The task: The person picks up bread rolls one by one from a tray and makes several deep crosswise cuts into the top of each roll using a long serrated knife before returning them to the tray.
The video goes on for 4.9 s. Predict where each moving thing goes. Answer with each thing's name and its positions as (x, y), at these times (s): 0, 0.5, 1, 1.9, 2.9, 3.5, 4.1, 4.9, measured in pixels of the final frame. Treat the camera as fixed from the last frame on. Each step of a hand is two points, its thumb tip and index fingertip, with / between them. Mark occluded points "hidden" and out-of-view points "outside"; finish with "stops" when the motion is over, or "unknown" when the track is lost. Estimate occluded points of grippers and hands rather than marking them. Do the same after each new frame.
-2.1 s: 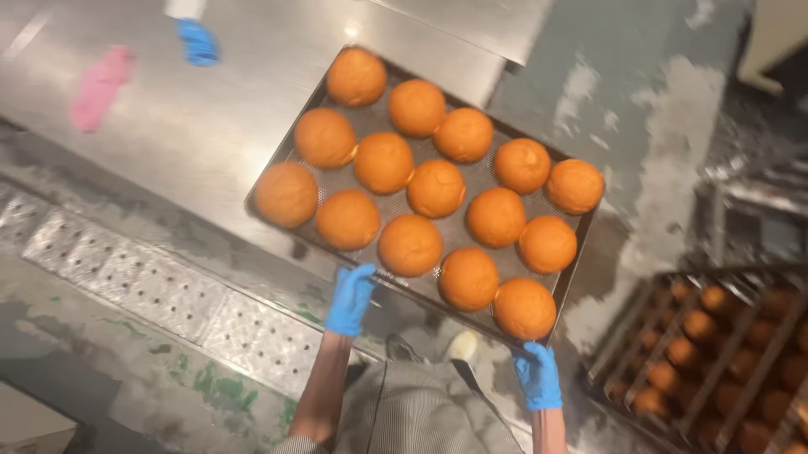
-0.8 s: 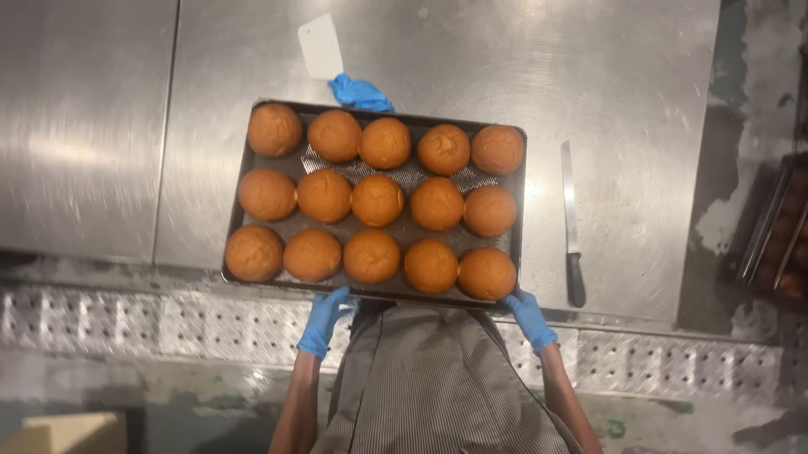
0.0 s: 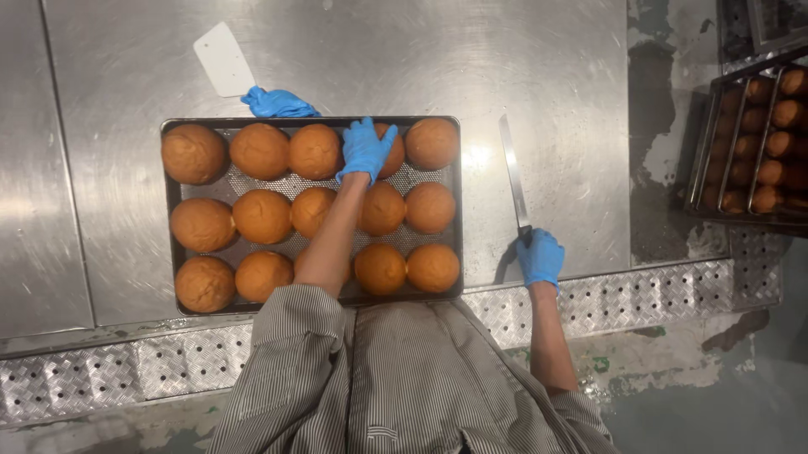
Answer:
long serrated knife: (519, 195) (543, 188) (502, 171) (493, 206) (583, 200) (554, 190) (528, 181) (418, 133)
round golden bread roll: (383, 150) (382, 135) (455, 154) (455, 162) (524, 223) (445, 133) (471, 164) (415, 165)
left hand: (394, 128)/(369, 120) (391, 135)/(374, 113) (411, 142)/(454, 139) (419, 142)/(462, 136) (527, 203)/(544, 178) (411, 109)/(460, 92) (430, 140)/(459, 124) (366, 155)/(403, 138)
right hand: (521, 240)/(531, 240) (514, 250)/(518, 242) (479, 270)/(491, 250) (484, 295)/(493, 276) (488, 310)/(499, 297) (494, 352)/(499, 336) (494, 282)/(500, 264) (437, 239)/(442, 221)

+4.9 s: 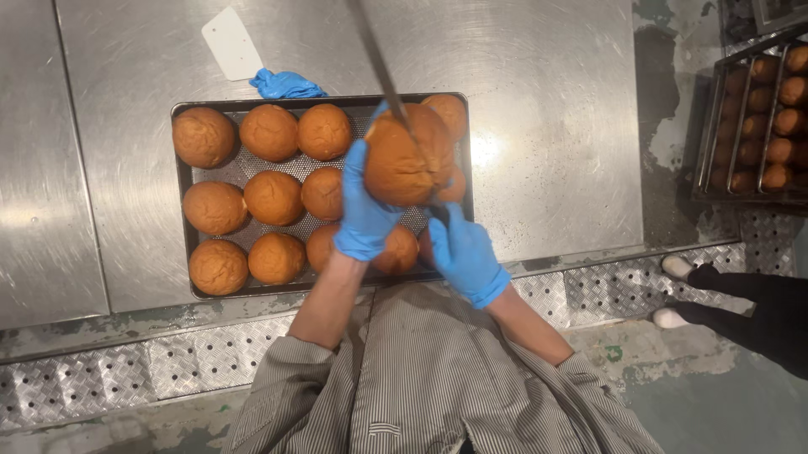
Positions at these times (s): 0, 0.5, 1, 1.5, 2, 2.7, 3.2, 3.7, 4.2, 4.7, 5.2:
long serrated knife: (401, 120) (377, 138) (457, 187) (394, 136) (390, 136) (363, 132) (478, 198) (482, 186) (455, 176) (447, 166) (407, 157)
round golden bread roll: (407, 154) (396, 148) (295, 121) (337, 144) (345, 152) (353, 145) (365, 120) (374, 125) stops
round golden bread roll: (384, 187) (384, 187) (384, 187) (384, 187) (384, 187) (384, 187) (384, 187) (384, 187) (378, 184) (347, 186) (337, 181)
left hand: (356, 147)/(393, 128) (341, 141)/(383, 120) (236, 152)/(284, 106) (304, 135)/(341, 98) (318, 142)/(354, 112) (313, 136)/(356, 111) (341, 104)/(350, 100) (387, 154)/(372, 139) (409, 169)/(384, 151) (319, 177)/(367, 159) (337, 152)/(381, 132)
right hand: (433, 227)/(438, 209) (427, 236)/(433, 222) (482, 261)/(480, 247) (428, 250)/(427, 228) (432, 249)/(429, 233) (416, 234)/(416, 222) (504, 268)/(509, 258) (501, 258)/(501, 249) (483, 248)/(482, 239) (472, 248)/(476, 234) (443, 252)/(441, 236)

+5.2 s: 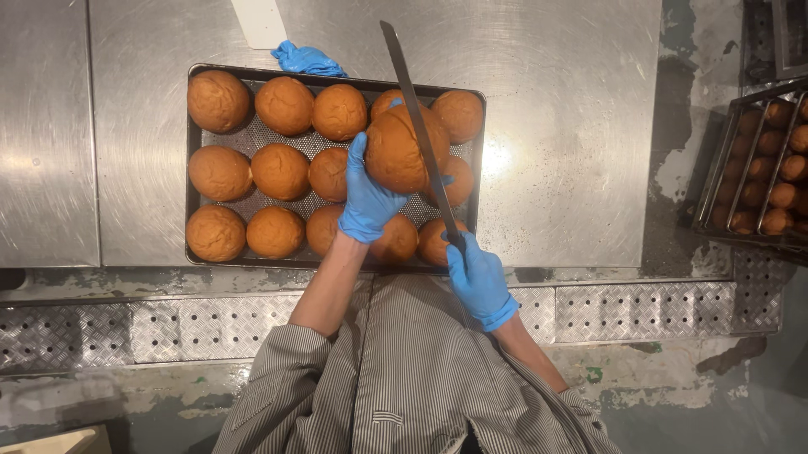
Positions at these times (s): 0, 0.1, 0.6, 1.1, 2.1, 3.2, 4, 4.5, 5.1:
long serrated knife: (425, 149) (418, 161) (388, 138) (365, 152) (372, 168) (359, 199) (363, 131) (371, 114) (384, 129)
round golden bread roll: (407, 149) (391, 140) (382, 141) (356, 144) (302, 127) (231, 126) (322, 133) (353, 135) (391, 132)
left hand: (357, 134)/(403, 121) (345, 130)/(388, 115) (330, 136)/(368, 118) (305, 140)/(349, 111) (264, 131)/(306, 100) (192, 143)/(223, 104) (271, 137)/(317, 105) (299, 134)/(335, 104) (327, 126)/(373, 106)
right hand: (450, 248)/(449, 233) (450, 261)/(447, 246) (435, 251)/(440, 234) (423, 246)/(424, 233) (425, 262)/(421, 248) (445, 271)/(446, 261) (408, 243)/(406, 225) (412, 230)/(414, 218) (419, 242)/(429, 226)

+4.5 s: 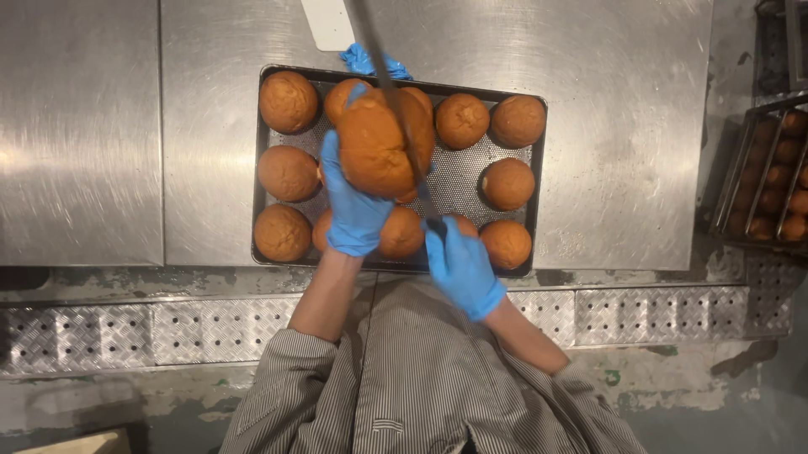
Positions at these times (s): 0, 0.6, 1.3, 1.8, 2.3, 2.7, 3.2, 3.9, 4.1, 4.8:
long serrated knife: (398, 120) (409, 135) (559, 226) (554, 207) (557, 195) (515, 172) (468, 160) (440, 154) (439, 183) (442, 227)
round golden bread roll: (385, 141) (423, 139) (458, 162) (462, 177) stops
round golden bread roll: (508, 184) (508, 184) (508, 184) (508, 184) (487, 182) (467, 169) (495, 187) (496, 184) (497, 180) (328, 140)
left hand: (327, 138)/(364, 109) (356, 130)/(401, 112) (443, 147)/(430, 143) (497, 158)/(485, 134) (474, 179)/(460, 152) (414, 144)/(436, 142) (419, 146)/(458, 140) (398, 141)/(437, 129) (373, 139)/(415, 112) (256, 132)/(297, 89)
right hand: (433, 237)/(436, 224) (439, 248)/(449, 233) (563, 311)/(560, 303) (561, 297)/(560, 289) (558, 283)/(553, 278) (525, 265)/(522, 257) (483, 264)/(483, 251) (473, 265)/(477, 254) (474, 283)/(476, 270) (488, 290)/(493, 276)

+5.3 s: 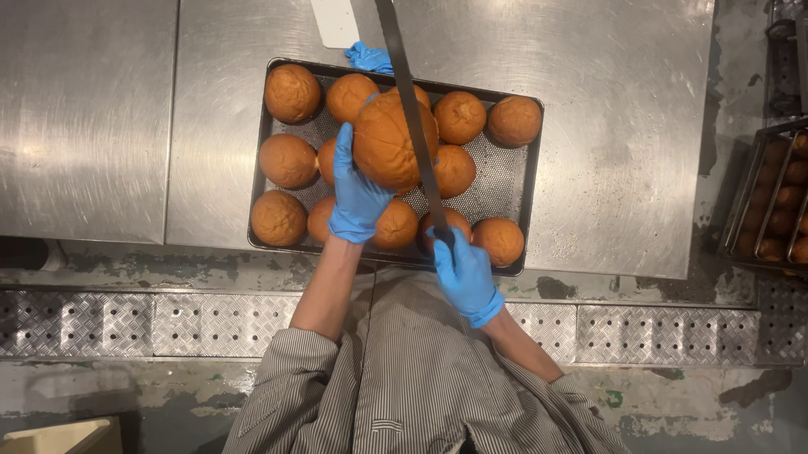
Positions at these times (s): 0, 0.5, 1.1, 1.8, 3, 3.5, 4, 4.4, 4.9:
long serrated knife: (413, 120) (406, 184) (396, 147) (440, 206) (399, 119) (404, 115) (490, 258) (563, 241) (548, 226)
round golden bread roll: (395, 139) (371, 136) (406, 155) (273, 109) (396, 149) (443, 139) (472, 95) (494, 163) (502, 176)
round golden bread roll: (497, 242) (497, 242) (497, 242) (497, 242) (497, 242) (497, 242) (497, 242) (497, 242) (478, 228)
left hand: (342, 129)/(384, 109) (317, 130)/(360, 103) (338, 144)/(379, 123) (216, 131)/(266, 94) (345, 141)/(377, 108) (364, 142)/(401, 125) (379, 97)/(414, 85) (464, 152)/(453, 142) (471, 231)/(456, 204)
right hand: (437, 244)/(434, 230) (439, 279)/(441, 259) (429, 256)/(432, 244) (481, 281)/(481, 271) (431, 236)/(429, 225) (434, 240)/(444, 223) (522, 336)/(518, 329) (565, 325)/(554, 319) (551, 312)/(544, 307)

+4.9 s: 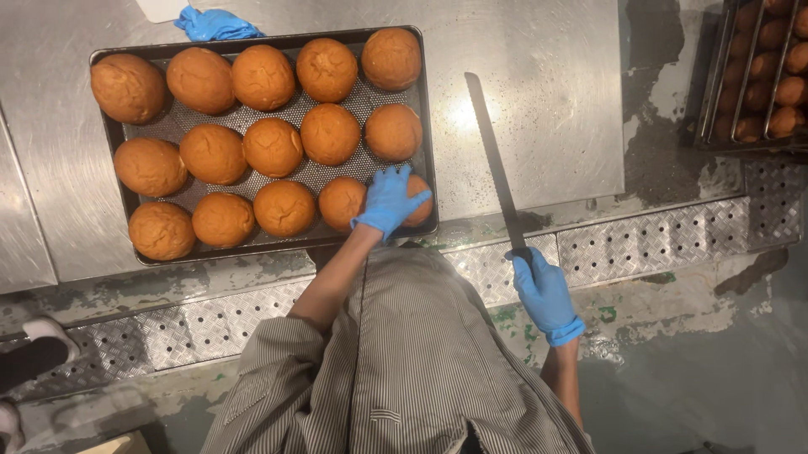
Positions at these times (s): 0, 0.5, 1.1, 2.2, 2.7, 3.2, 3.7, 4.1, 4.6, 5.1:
long serrated knife: (497, 174) (487, 166) (430, 136) (335, 180) (324, 190) (334, 126) (319, 116) (301, 112) (287, 138) (370, 187)
round golden bread roll: (409, 201) (398, 209) (366, 142) (141, 159) (99, 170) (151, 169) (141, 192) (174, 191) (79, 206) (86, 165)
left hand: (427, 195)/(406, 171) (402, 216)/(409, 187) (340, 126)/(382, 112) (211, 149)/(264, 102) (162, 150)/(199, 93) (187, 151)/(224, 105) (238, 150)/(284, 112) (249, 157)/(288, 126) (243, 173)/(232, 129) (102, 194)/(145, 136)
right hand: (516, 261)/(510, 257) (504, 252)/(498, 247) (452, 237)/(449, 224) (396, 258)/(397, 232) (395, 250)/(399, 238) (397, 233)/(390, 220) (387, 238)/(384, 227) (372, 222)/(371, 209) (364, 230)/(367, 218) (417, 246)/(415, 232)

